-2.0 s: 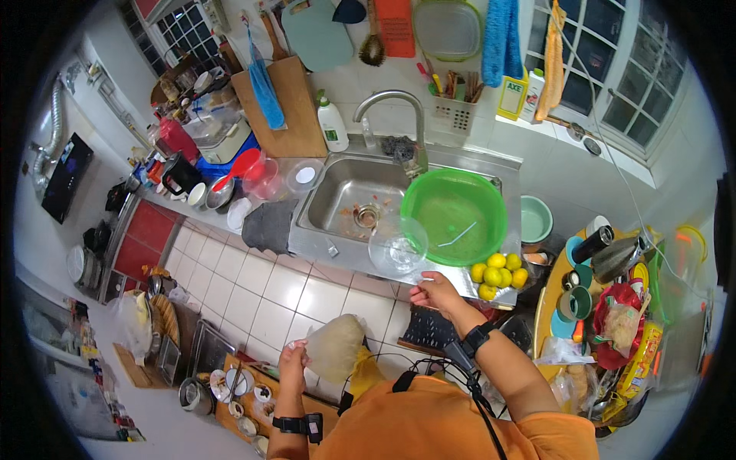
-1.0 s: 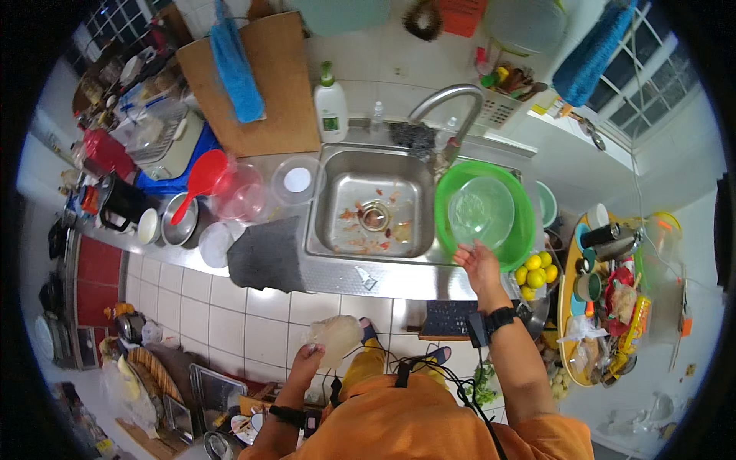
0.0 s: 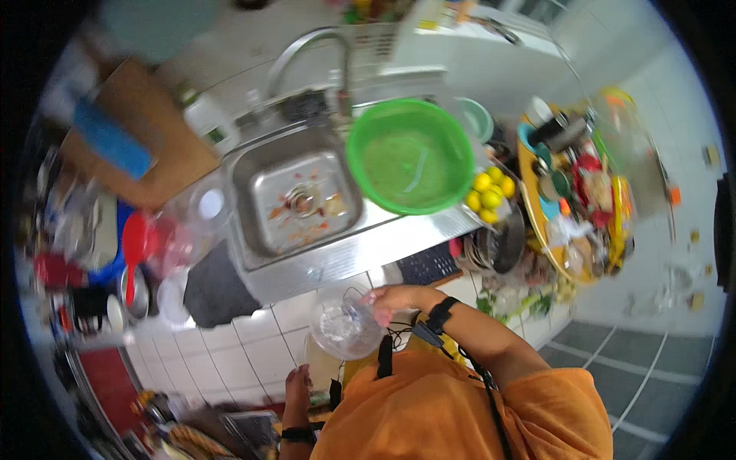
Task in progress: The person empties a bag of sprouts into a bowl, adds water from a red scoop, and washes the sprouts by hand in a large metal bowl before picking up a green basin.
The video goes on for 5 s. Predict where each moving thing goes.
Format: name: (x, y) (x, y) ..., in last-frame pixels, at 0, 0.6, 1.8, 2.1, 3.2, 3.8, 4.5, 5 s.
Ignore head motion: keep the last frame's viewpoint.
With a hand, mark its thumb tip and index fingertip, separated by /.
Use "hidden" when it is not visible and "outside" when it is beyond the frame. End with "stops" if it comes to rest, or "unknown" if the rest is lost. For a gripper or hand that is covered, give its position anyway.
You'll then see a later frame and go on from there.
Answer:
clear plastic sprout bag: (321, 366) (338, 325) (357, 325) (331, 323) (280, 365) (247, 355) (268, 352) (261, 356)
clear round plastic bowl: (347, 323) (463, 310) (455, 339) stops
large metal bowl: (501, 239) (501, 239) (502, 262) (508, 298) (298, 216) (287, 192) stops
perforated steamer tray with clear cover: hidden (486, 239) (489, 264) (493, 304) (305, 225) (298, 200) stops
small white sachet: (309, 273) (309, 273) (309, 273) (309, 273) (309, 273) (309, 273) (325, 269) (279, 284)
left hand: (304, 368)/(307, 367) (304, 340)/(303, 343) (325, 337)/(324, 334) (298, 332)/(301, 333) (269, 384)/(268, 383) (238, 368)/(244, 369) (251, 366)/(256, 365) (247, 373)/(252, 373)
right hand: (375, 310)/(362, 305) (460, 324)/(454, 327) (481, 301)/(476, 299) (500, 353)/(499, 353) (380, 246)/(375, 247) (347, 234)/(344, 236) (333, 271)/(342, 262) (279, 293)/(282, 275)

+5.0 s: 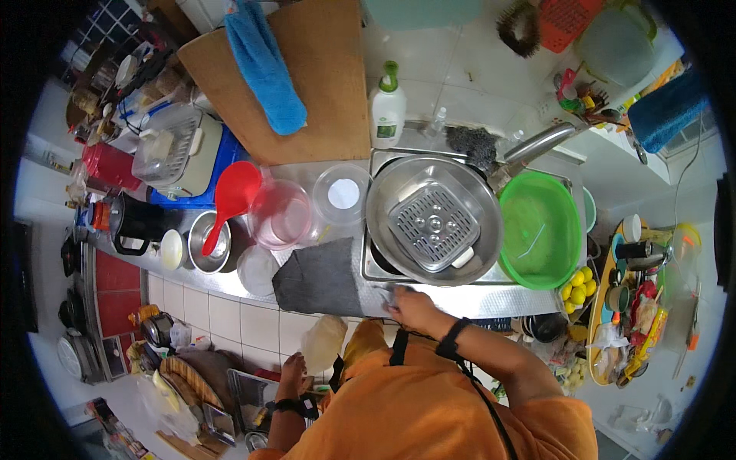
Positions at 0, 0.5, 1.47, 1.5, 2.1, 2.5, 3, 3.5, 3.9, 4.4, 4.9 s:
clear plastic sprout bag: (322, 344) (324, 347) (316, 344) (316, 344) (327, 340) (329, 347) (326, 368) (330, 420) (539, 343) (501, 262) (502, 228)
perforated steamer tray with clear cover: (434, 225) (434, 222) (440, 221) (440, 222) (504, 263) (548, 235) (530, 232) (544, 240) stops
small white sachet: (388, 297) (329, 257) stops
left hand: (301, 355)/(305, 356) (300, 367)/(305, 368) (290, 354)/(294, 364) (290, 353)/(294, 362) (297, 352)/(300, 356) (302, 358)/(303, 365) (274, 388)/(283, 389) outside/(231, 406) (484, 420)/(478, 251) (608, 231)/(614, 211) (445, 133)/(472, 140)
right hand: (385, 305)/(392, 288) (453, 235)/(465, 225) (470, 225)/(482, 232) (473, 226)/(484, 231) (545, 285)/(543, 263) (558, 272)/(557, 267) (550, 245)/(535, 251) (495, 278)/(484, 273) (469, 292)/(460, 269) (520, 261)/(505, 250) (554, 265)/(552, 267)

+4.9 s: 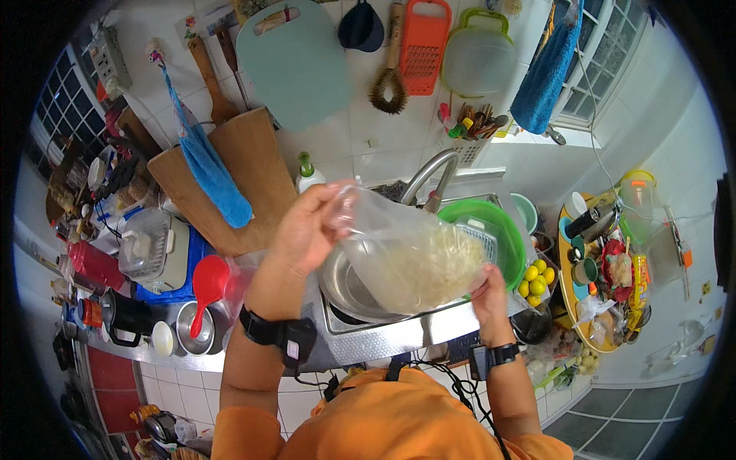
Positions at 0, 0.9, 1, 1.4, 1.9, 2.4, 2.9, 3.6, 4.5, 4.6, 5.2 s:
clear plastic sprout bag: (412, 253) (389, 265) (389, 261) (371, 239) (378, 230) (379, 236) (374, 242) (418, 253) (563, 346) (565, 342) hidden
bean sprouts: (431, 264) (390, 273) (388, 270) (372, 267) (375, 266) (369, 273) (368, 273) (374, 262) stops
left hand: (329, 198)/(354, 195) (365, 242)/(365, 242) (365, 239)/(368, 242) (316, 220)/(323, 207) (319, 214)/(313, 192) (306, 199)/(306, 202) (311, 206)/(312, 203) (371, 288)/(396, 297) (429, 337)/(428, 329) (401, 333)/(401, 326) (317, 334)/(321, 329)
right hand: (485, 268)/(484, 270) (418, 262)/(429, 259) (409, 267)/(423, 269) (419, 229)/(419, 238) (438, 224)/(437, 233) (464, 224)/(461, 230) (451, 251)/(446, 255) (491, 278)/(484, 276) (545, 366)/(539, 363) (544, 362)/(536, 359) (417, 245)/(421, 219)

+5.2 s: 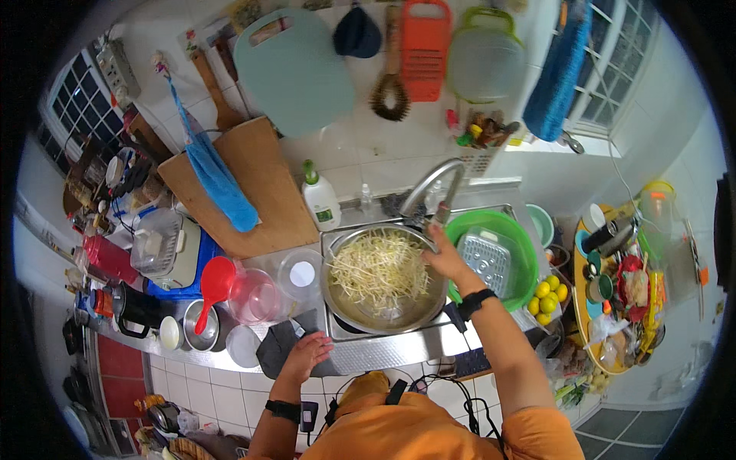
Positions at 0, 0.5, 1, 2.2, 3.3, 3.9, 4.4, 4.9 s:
red plastic scoop: (217, 281) (217, 281) (217, 281) (217, 281) (217, 281) (217, 281) (241, 280) (217, 284)
bean sprouts: (379, 268) (379, 268) (377, 271) (368, 285) stops
left hand: (316, 340)/(321, 335) (339, 288)/(345, 283) (352, 258)/(360, 276) (300, 393)/(297, 392) (199, 451)/(204, 448) (144, 384)/(148, 382) (149, 356)/(154, 358) (179, 360)/(186, 361)
right hand: (423, 256)/(428, 230) (440, 268)/(438, 255) (397, 268)/(397, 267) (395, 341)/(394, 337) (161, 297)/(159, 288) (211, 264)/(218, 253) (237, 317)/(252, 317) (233, 344)/(239, 333)

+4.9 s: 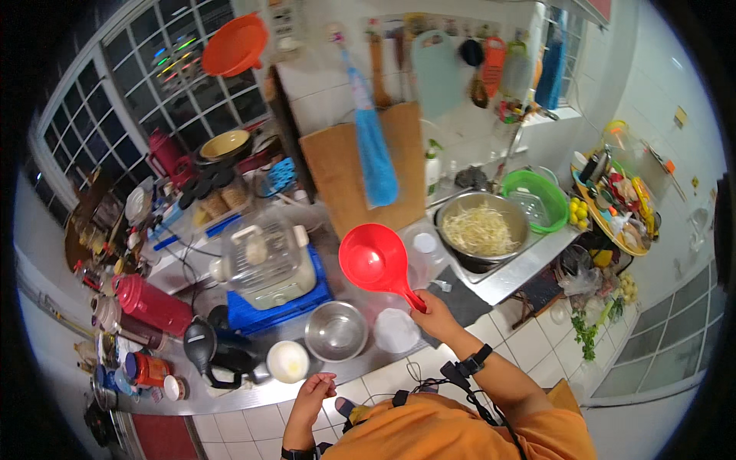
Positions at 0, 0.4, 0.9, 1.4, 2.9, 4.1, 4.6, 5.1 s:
red plastic scoop: (375, 259) (490, 211) (502, 188) (499, 187) (496, 190) (494, 197) stops
left hand: (327, 380)/(333, 378) (374, 357)/(378, 352) (415, 320)/(413, 317) (436, 334)/(427, 335) stops
right hand: (411, 312)/(412, 300) (512, 258)/(512, 253) (523, 221)/(521, 220) (529, 220)/(522, 214) (531, 206)/(523, 202) (531, 216)/(521, 211) stops

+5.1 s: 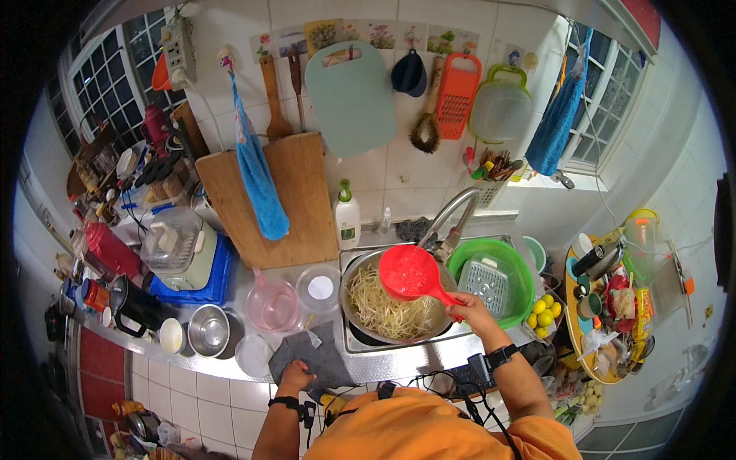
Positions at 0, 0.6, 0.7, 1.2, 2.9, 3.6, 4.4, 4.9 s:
red plastic scoop: (409, 273) (406, 274) (406, 274) (408, 277) (401, 294) stops
right hand: (449, 310)/(442, 298) (446, 311)/(440, 299) (446, 311)/(440, 299) (447, 312)/(440, 301) (433, 331)/(429, 322) stops

